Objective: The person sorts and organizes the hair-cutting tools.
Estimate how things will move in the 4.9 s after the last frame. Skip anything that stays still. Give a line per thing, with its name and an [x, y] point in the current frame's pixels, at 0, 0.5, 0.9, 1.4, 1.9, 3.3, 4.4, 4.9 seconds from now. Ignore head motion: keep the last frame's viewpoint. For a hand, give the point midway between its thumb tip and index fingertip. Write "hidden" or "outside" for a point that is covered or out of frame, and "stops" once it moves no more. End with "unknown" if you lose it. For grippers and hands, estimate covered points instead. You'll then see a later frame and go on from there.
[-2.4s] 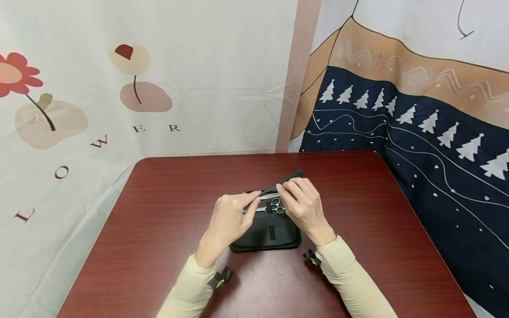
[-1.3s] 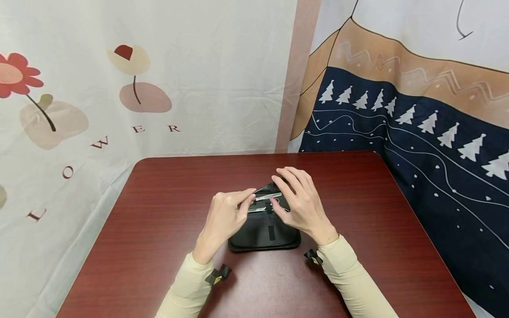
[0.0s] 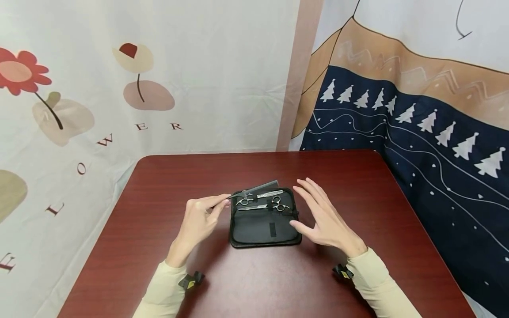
black tail comb: [251, 191] [243, 204] [239, 214] [237, 226] [236, 230] [241, 236] [246, 229] [253, 230]
left hand: [222, 200] [213, 212] [208, 222] [207, 229] [208, 232] [216, 244] [222, 229] [230, 229]
right hand: [285, 206] [286, 222] [288, 230] stops

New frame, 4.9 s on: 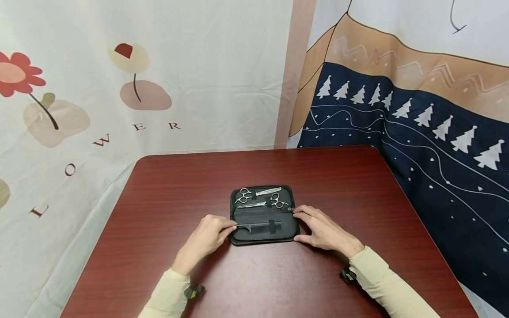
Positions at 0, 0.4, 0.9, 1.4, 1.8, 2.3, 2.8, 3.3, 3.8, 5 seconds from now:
black tail comb: [252, 227] [260, 227] [264, 227] stops
left hand: [229, 227] [237, 229] [246, 227] [245, 227] [245, 228] [244, 228] [241, 213] [237, 196] [237, 187] [237, 192]

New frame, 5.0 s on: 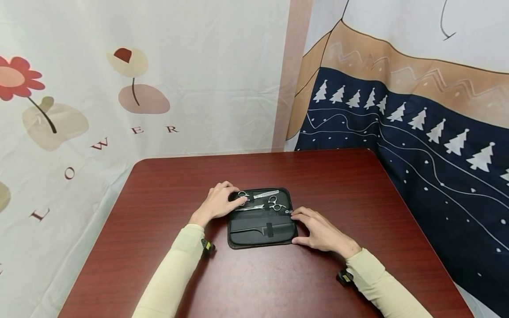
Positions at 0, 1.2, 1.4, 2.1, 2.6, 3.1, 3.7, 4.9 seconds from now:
black zippered tool case: [262, 217] [261, 216] [261, 217] [262, 220] [262, 224] [262, 229] stops
left hand: [235, 195] [228, 189] [227, 189] [227, 199] [227, 209] [228, 221] [227, 232] [229, 244]

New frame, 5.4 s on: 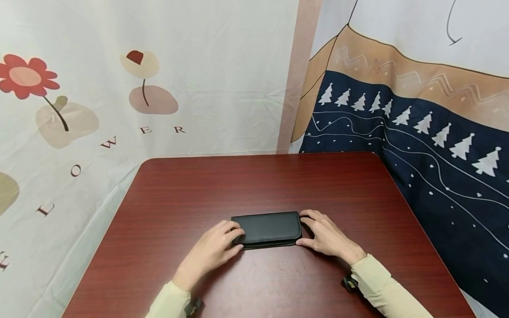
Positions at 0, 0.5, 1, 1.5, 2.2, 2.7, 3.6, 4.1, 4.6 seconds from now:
left hand: [236, 241] [241, 233] stops
right hand: [291, 232] [291, 232] [291, 232] [291, 232] [292, 232] [294, 230] [293, 220] stops

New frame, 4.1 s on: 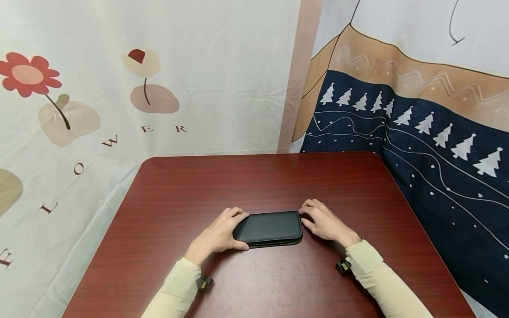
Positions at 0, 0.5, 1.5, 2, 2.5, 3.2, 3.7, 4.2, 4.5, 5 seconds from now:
right hand: [293, 218] [293, 217] [299, 221] [304, 226] [306, 233] [298, 247] [293, 251] [287, 253] [279, 253] [264, 253]

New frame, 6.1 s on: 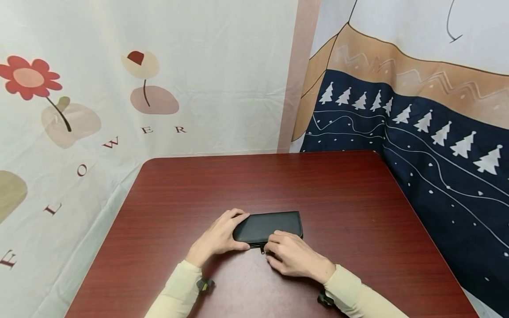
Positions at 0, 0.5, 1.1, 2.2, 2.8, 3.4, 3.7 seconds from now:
right hand: [259, 257] [262, 243] [274, 233] [278, 229] unknown

